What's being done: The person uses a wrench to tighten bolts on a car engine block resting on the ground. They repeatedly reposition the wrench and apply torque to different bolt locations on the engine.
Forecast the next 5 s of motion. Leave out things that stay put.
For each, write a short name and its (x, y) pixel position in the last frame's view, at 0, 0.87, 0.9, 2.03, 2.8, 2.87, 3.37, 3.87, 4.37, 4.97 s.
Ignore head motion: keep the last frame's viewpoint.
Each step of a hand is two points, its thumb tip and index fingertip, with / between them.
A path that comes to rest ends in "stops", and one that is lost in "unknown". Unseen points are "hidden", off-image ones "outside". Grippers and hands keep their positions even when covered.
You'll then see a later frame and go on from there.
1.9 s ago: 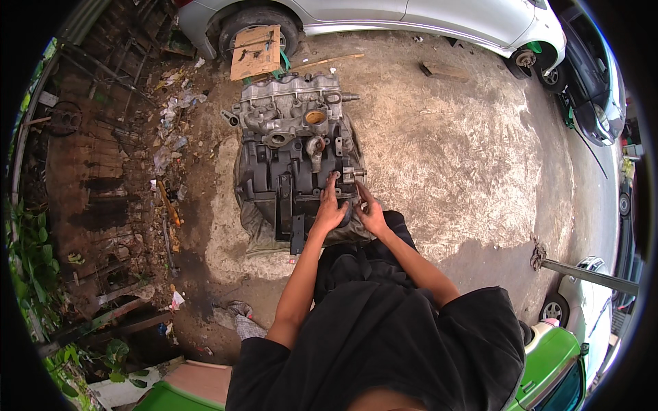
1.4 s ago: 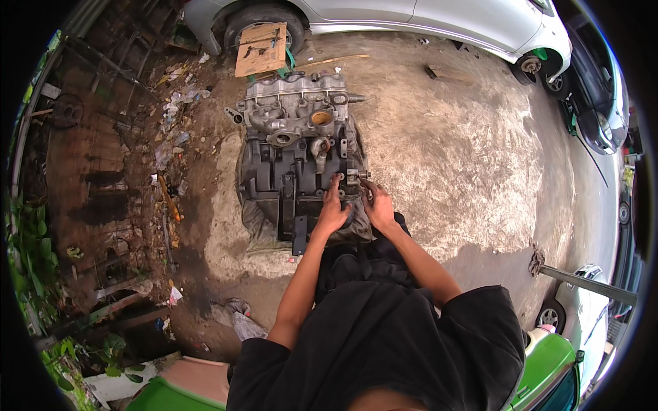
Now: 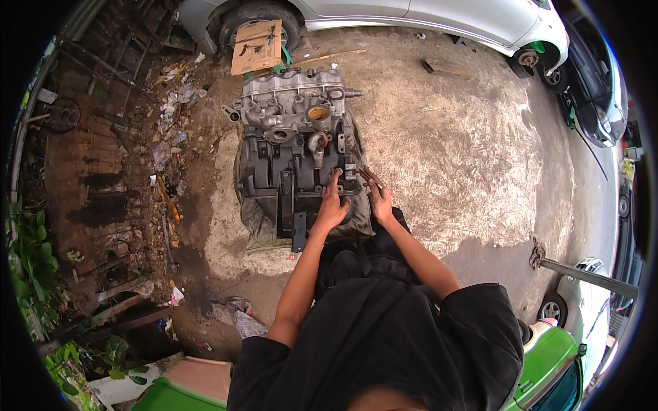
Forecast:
metal wrench: (367, 182) (361, 188) (361, 188) (359, 158) (371, 179) (370, 180) (364, 187) (363, 188) (361, 187) (361, 158)
right hand: (370, 179)/(366, 170) (356, 196)/(360, 176) (356, 196)/(360, 176) (360, 152)/(365, 155) (375, 177)/(368, 173) (373, 177)/(367, 172) (360, 197)/(362, 177) (360, 205)/(362, 179) (358, 206)/(360, 179) (356, 153)/(362, 152)

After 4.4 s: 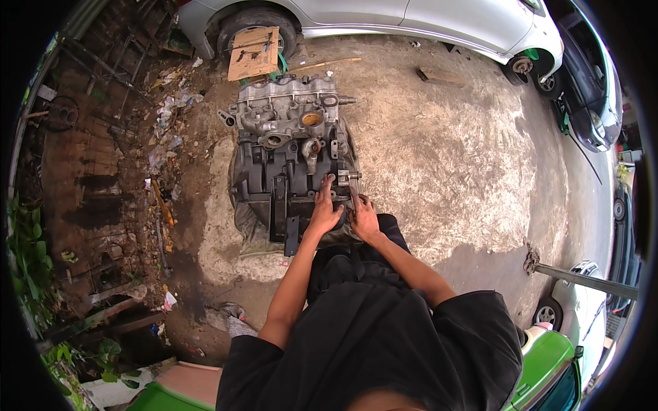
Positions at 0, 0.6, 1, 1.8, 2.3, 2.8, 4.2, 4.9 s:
metal wrench: (354, 193) (354, 164) (352, 162) (362, 186) (358, 194) (355, 193) (354, 194) (354, 187)
right hand: (351, 212)/(353, 186) (349, 160)/(355, 159) (354, 152)/(360, 156) (366, 187)/(360, 178) (357, 201)/(355, 187) (353, 210)/(354, 183) (352, 218)/(355, 185) (350, 191)/(353, 180)

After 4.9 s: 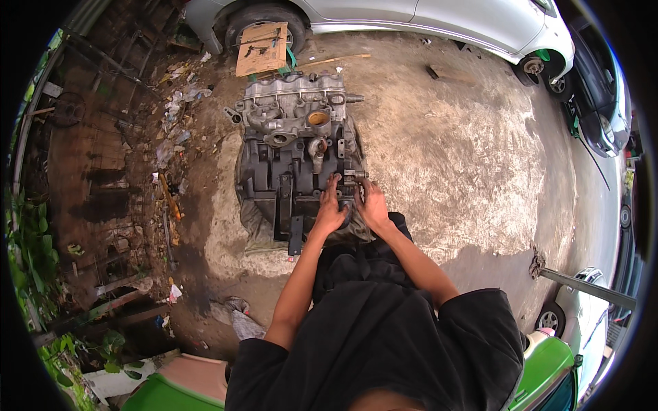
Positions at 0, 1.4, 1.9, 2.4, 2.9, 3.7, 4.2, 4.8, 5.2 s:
metal wrench: (361, 187) (377, 178) (373, 187) (366, 192) (360, 191) (359, 191) (362, 181) (367, 159) (373, 164)
right hand: (356, 191)/(359, 180) (382, 176)/(381, 176) (376, 187)/(375, 185) (369, 193)/(369, 190) (364, 195)/(362, 189) (358, 197)/(358, 191) (359, 182)/(361, 175) (363, 153)/(371, 155) (377, 159)/(376, 162)

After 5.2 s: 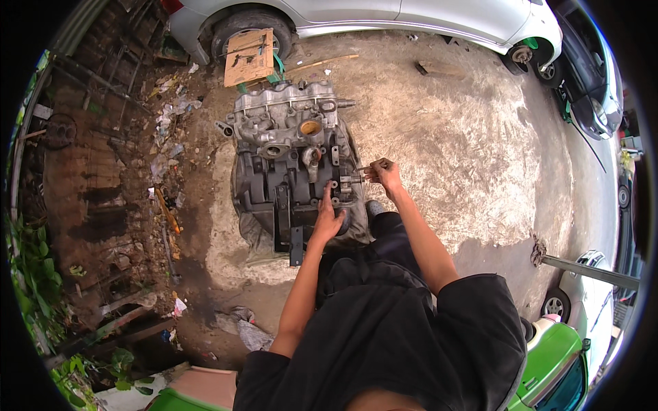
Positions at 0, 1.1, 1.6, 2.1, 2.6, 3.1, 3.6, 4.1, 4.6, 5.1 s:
metal wrench: (368, 167) (357, 196) (355, 196) (357, 196) (358, 163) (358, 170) (370, 159) (362, 191) stops
right hand: (372, 162)/(371, 165) (359, 200)/(357, 191) (357, 203)/(355, 193) (356, 204)/(354, 192) (353, 160)/(356, 157) (354, 168)/(361, 173) (379, 158)/(377, 159) (370, 191)/(365, 189) (365, 199)/(365, 194) (363, 198)/(360, 189)

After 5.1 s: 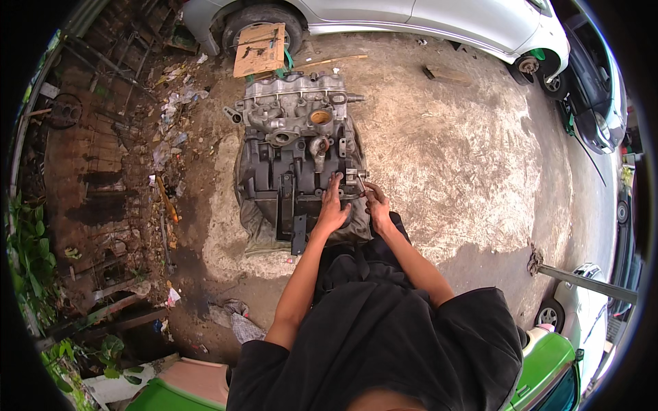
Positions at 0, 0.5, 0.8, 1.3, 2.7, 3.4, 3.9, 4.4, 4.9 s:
metal wrench: (363, 188) (360, 189) (360, 189) (363, 158) (370, 195) (362, 193) stops
right hand: (367, 193)/(364, 184) (362, 195)/(360, 185) (359, 198)/(359, 183) (360, 155)/(363, 152) (372, 188)/(368, 184) (364, 193)/(362, 191) (361, 193)/(360, 190) (360, 193)/(359, 192) (358, 197)/(358, 193)

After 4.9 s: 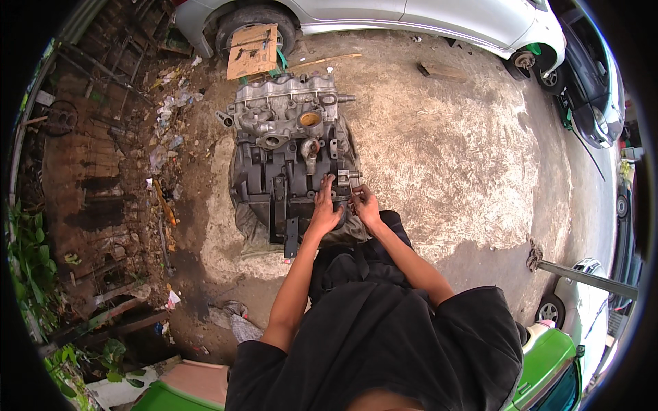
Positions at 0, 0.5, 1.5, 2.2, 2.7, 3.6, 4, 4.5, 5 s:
metal wrench: (354, 191) (357, 183) (369, 165) (363, 194) (359, 191) (354, 186) (354, 186) (353, 187) (353, 192)
right hand: (352, 198)/(352, 193) (354, 183)/(356, 180) (371, 156)/(372, 158) (365, 189)/(362, 186) (361, 189)/(356, 189) (356, 190)/(353, 180) (356, 189)/(352, 177) (354, 192)/(353, 177) (351, 206)/(352, 181)

